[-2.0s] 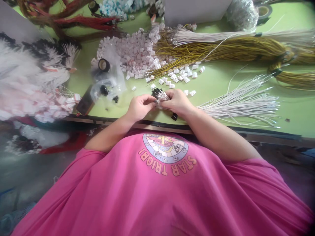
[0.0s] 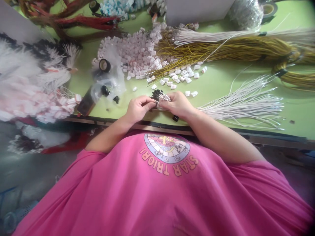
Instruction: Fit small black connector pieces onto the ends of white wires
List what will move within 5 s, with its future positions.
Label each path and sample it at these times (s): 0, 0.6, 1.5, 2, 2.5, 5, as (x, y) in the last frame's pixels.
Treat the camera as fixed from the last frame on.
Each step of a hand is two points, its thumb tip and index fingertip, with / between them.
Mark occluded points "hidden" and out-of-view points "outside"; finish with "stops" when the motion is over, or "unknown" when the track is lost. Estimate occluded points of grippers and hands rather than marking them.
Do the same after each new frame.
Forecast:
clear plastic bag of black connectors: (109, 81) (109, 81) (109, 81) (109, 81) (109, 81) (106, 73)
left hand: (157, 104)/(155, 104) (157, 100)/(151, 102) (155, 100)/(156, 98) (155, 104)/(156, 101) (158, 105)/(156, 102) (117, 84)/(114, 81)
right hand: (161, 104)/(167, 107) (161, 103)/(168, 107) (160, 103)/(164, 107) (161, 103)/(168, 107) (161, 103)/(168, 107) (157, 105)/(160, 109)

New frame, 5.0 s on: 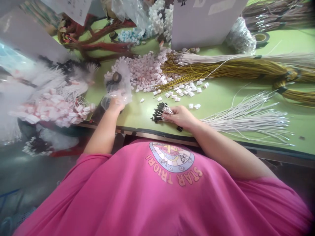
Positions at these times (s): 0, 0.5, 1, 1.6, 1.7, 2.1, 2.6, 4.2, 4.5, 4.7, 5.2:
clear plastic bag of black connectors: (118, 87) (122, 88) (123, 85) (124, 80) (124, 80) (124, 80) (124, 80) (124, 80) (124, 80) (124, 80) (120, 82)
left hand: (127, 96)/(125, 92) (137, 99)/(137, 97) unknown

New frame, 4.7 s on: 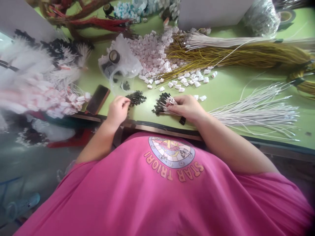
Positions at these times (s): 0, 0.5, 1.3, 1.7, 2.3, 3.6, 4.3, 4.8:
clear plastic bag of black connectors: (121, 65) (117, 67) (116, 69) stops
left hand: (130, 103)/(132, 103) (127, 99)/(128, 98) (164, 106)/(164, 104) (164, 107)/(164, 105) (146, 108)/(149, 105) (162, 106)/(164, 100) (162, 105)/(161, 105) (163, 107)/(163, 103)

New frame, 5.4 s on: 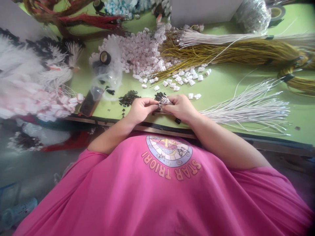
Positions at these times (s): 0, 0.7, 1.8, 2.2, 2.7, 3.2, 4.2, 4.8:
left hand: (159, 107)/(159, 105) (126, 109)/(124, 108) (162, 107)/(161, 104) (162, 107)/(161, 103) (163, 109)/(162, 107) (162, 109)/(164, 108) (138, 107)/(139, 107) (159, 108)/(158, 104)

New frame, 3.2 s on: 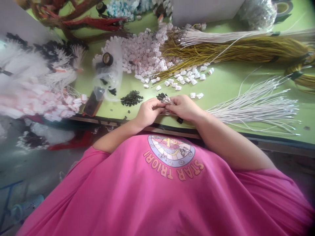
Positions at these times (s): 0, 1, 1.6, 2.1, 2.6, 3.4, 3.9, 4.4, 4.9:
left hand: (164, 109)/(165, 107) (139, 107)/(141, 107) (161, 108)/(160, 103) (161, 108)/(161, 105) (162, 109)/(162, 107) (161, 109)/(162, 108) (123, 116)/(124, 114) (135, 111)/(138, 110) (157, 103)/(159, 102)

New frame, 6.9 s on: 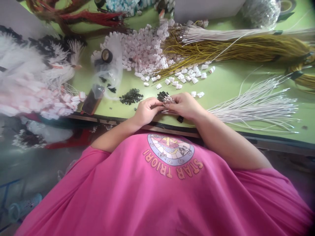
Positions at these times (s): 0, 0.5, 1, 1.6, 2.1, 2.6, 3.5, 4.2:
left hand: (163, 107)/(163, 107) (136, 111)/(134, 110) (160, 103)/(160, 100) (163, 105)/(162, 102) (162, 106)/(162, 103) (163, 105)/(162, 102) (165, 108)/(165, 108) (122, 103)/(123, 100)

